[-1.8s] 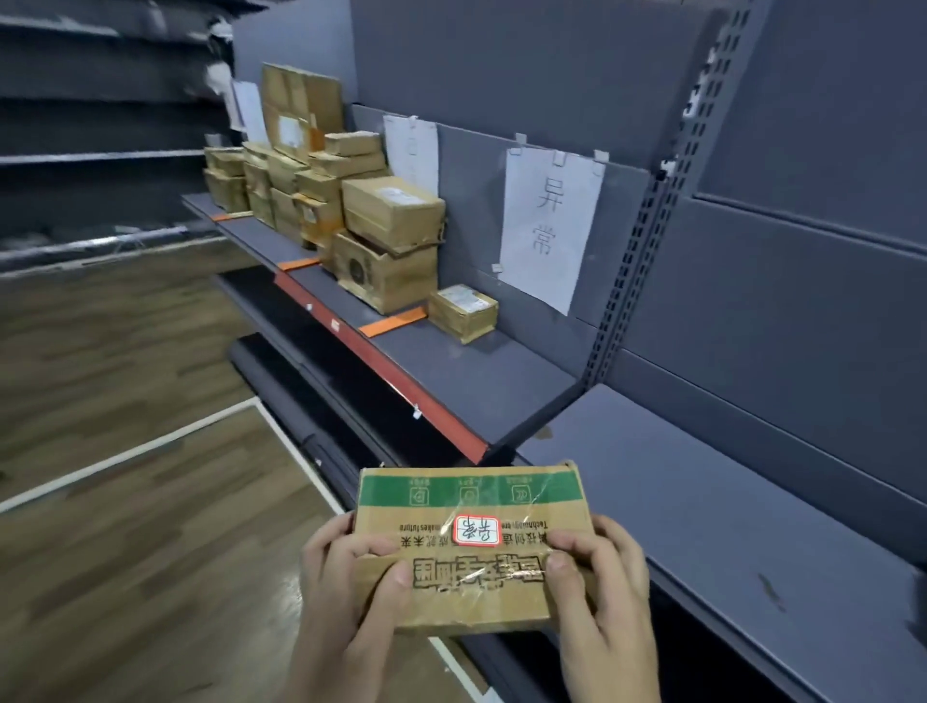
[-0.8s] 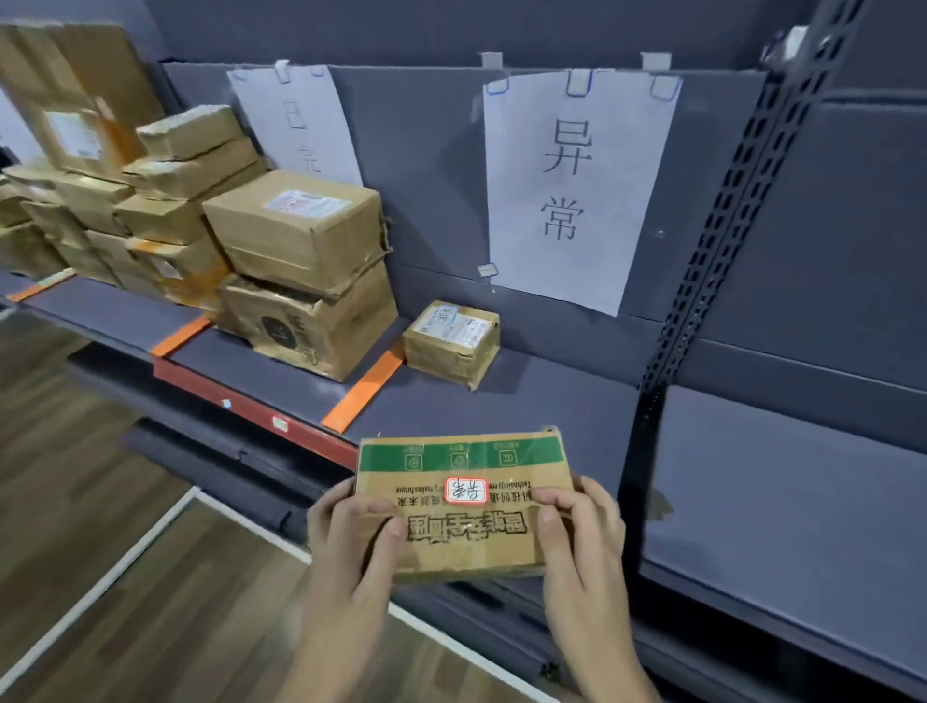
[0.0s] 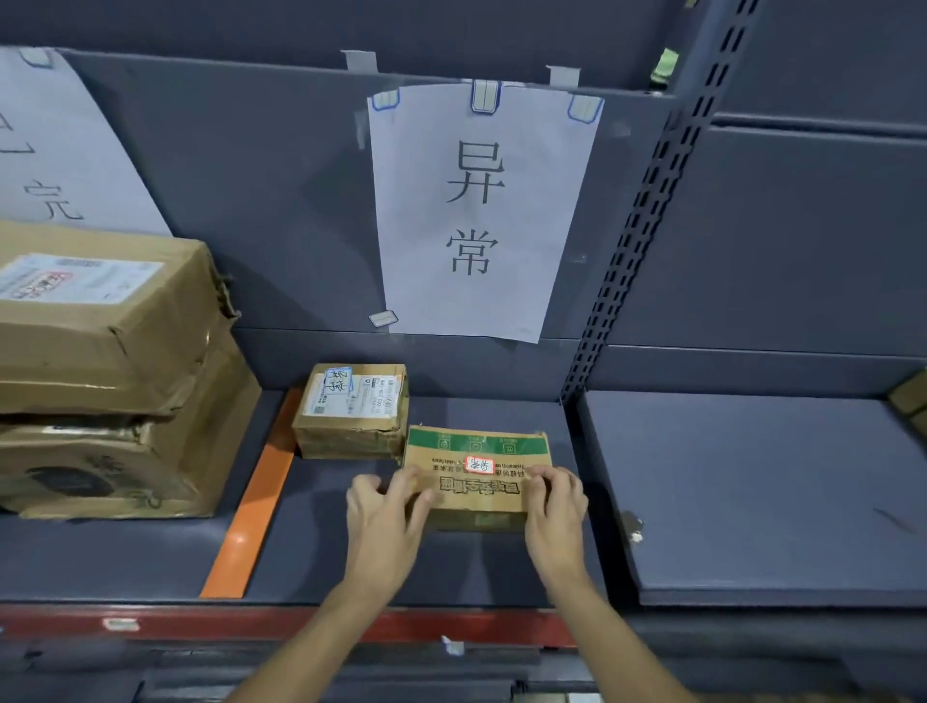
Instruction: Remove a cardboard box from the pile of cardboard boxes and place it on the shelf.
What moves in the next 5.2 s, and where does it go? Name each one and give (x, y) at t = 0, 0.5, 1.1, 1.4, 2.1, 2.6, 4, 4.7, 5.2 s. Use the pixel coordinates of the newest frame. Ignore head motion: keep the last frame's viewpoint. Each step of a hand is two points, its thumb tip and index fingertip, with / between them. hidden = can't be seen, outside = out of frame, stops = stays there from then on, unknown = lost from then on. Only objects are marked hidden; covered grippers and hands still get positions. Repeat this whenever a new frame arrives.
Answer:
green-striped cardboard box: (477, 477) (468, 418) (461, 407) stops
left hand: (424, 492)/(423, 473) (441, 449)/(433, 418) (604, 457)/(594, 418) outside/(894, 501) outside outside outside outside outside
right hand: (537, 477)/(526, 474) (515, 413)/(514, 412) (645, 461)/(672, 439) outside outside outside outside outside outside

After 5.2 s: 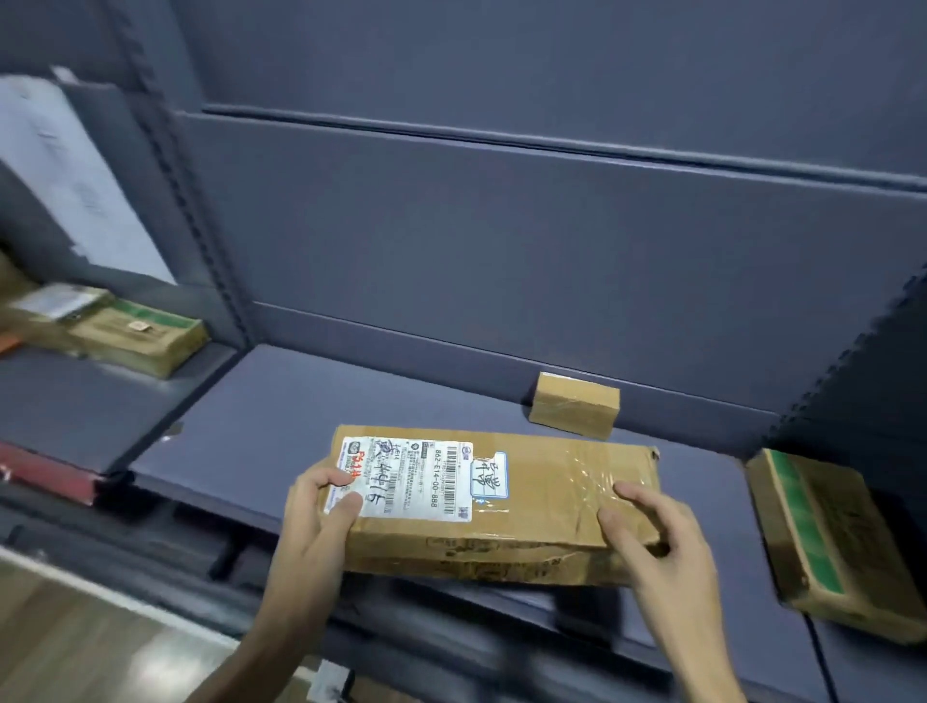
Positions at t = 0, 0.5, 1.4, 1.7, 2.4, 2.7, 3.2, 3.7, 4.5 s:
long taped cardboard box: (492, 503) (98, 593) outside outside (26, 366) (34, 368) stops
left hand: (356, 494)/(358, 476) outside outside outside outside outside outside/(84, 411) (137, 691)/(234, 618) (634, 591)/(674, 550)
right hand: (600, 514)/(610, 492) (205, 548)/(201, 525) outside outside/(6, 381) (38, 363)/(66, 364) (25, 369)/(65, 370) (18, 519)/(106, 530) outside outside

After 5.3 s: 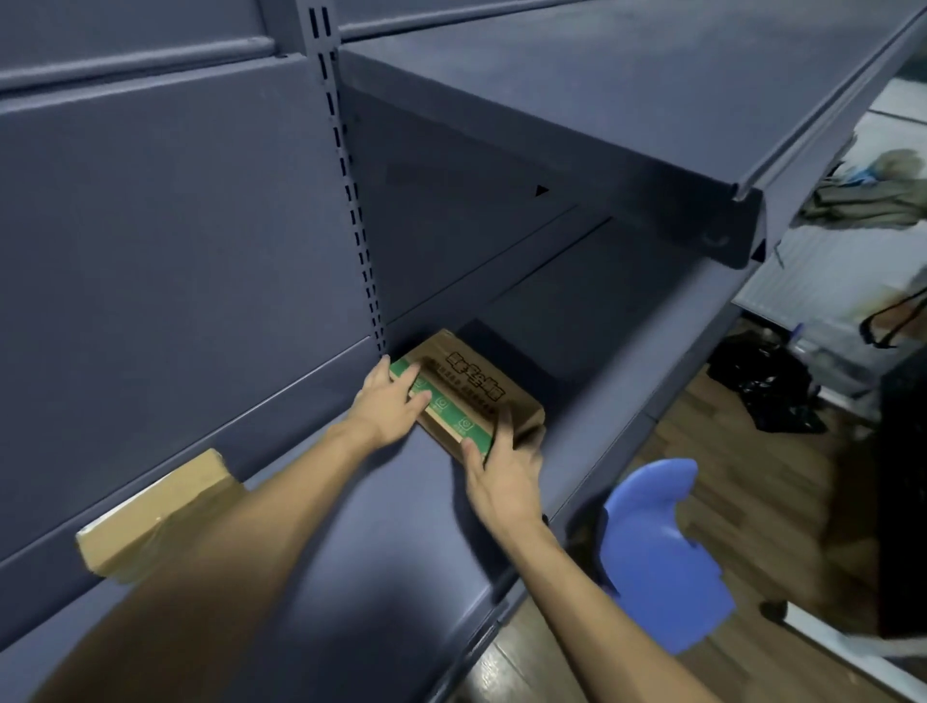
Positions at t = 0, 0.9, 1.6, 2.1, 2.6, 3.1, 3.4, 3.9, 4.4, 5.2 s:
green-striped cardboard box: (466, 394) outside outside outside outside hidden hidden hidden hidden outside
left hand: (427, 389)/(414, 360) outside unknown
right hand: (468, 435)/(501, 398) outside outside outside outside unknown

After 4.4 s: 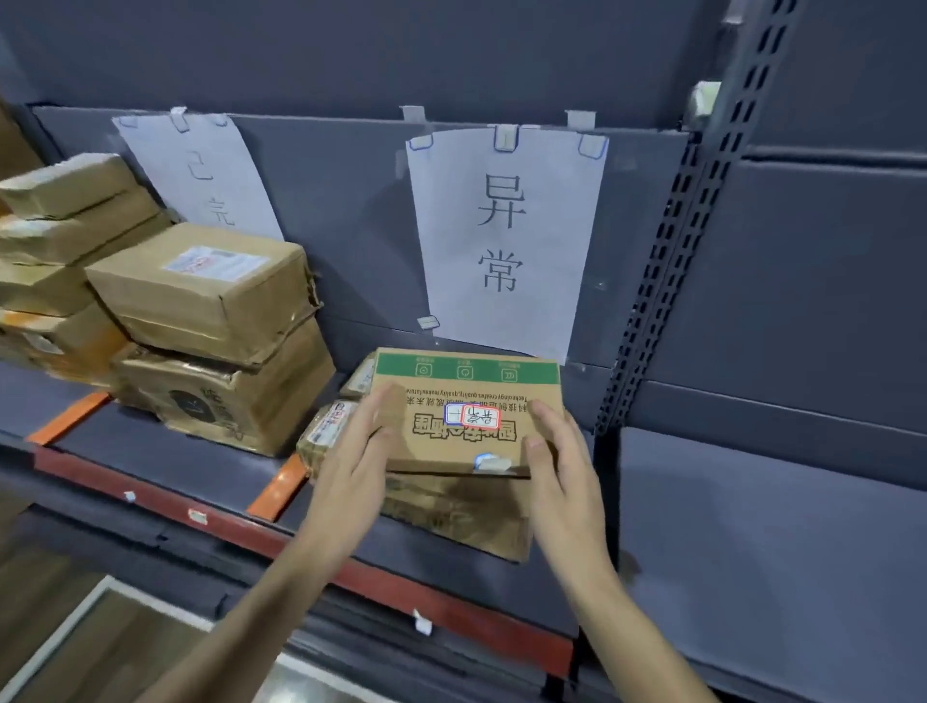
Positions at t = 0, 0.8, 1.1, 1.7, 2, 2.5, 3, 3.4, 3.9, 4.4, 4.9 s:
green-striped cardboard box: (463, 412) (501, 395) (497, 397) (502, 389) stops
left hand: (384, 427)/(401, 381) (443, 375)/(450, 354) (441, 369)/(447, 355) (724, 498)/(744, 478) outside outside outside outside outside outside outside
right hand: (534, 435)/(526, 399) (534, 400)/(538, 392) (535, 391)/(542, 386) (871, 562)/(907, 565) outside outside outside outside outside outside outside

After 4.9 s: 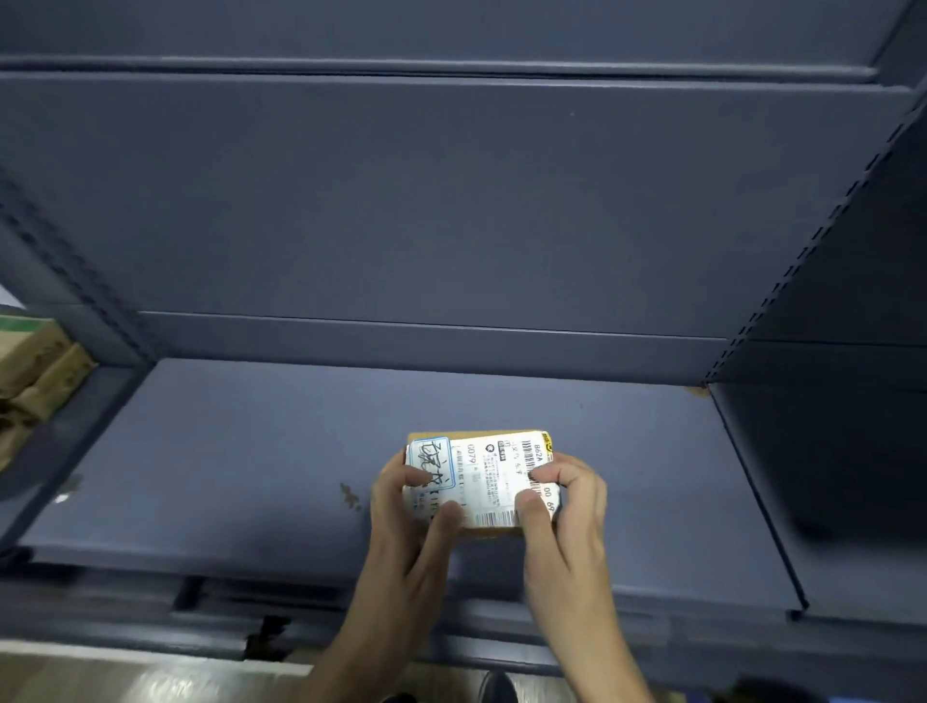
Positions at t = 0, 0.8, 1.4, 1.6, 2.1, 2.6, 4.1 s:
small cardboard box with white label: (479, 481) outside outside outside outside outside outside
left hand: (457, 508)/(439, 482) outside outside outside outside outside outside
right hand: (526, 495)/(527, 475) outside outside outside outside outside outside

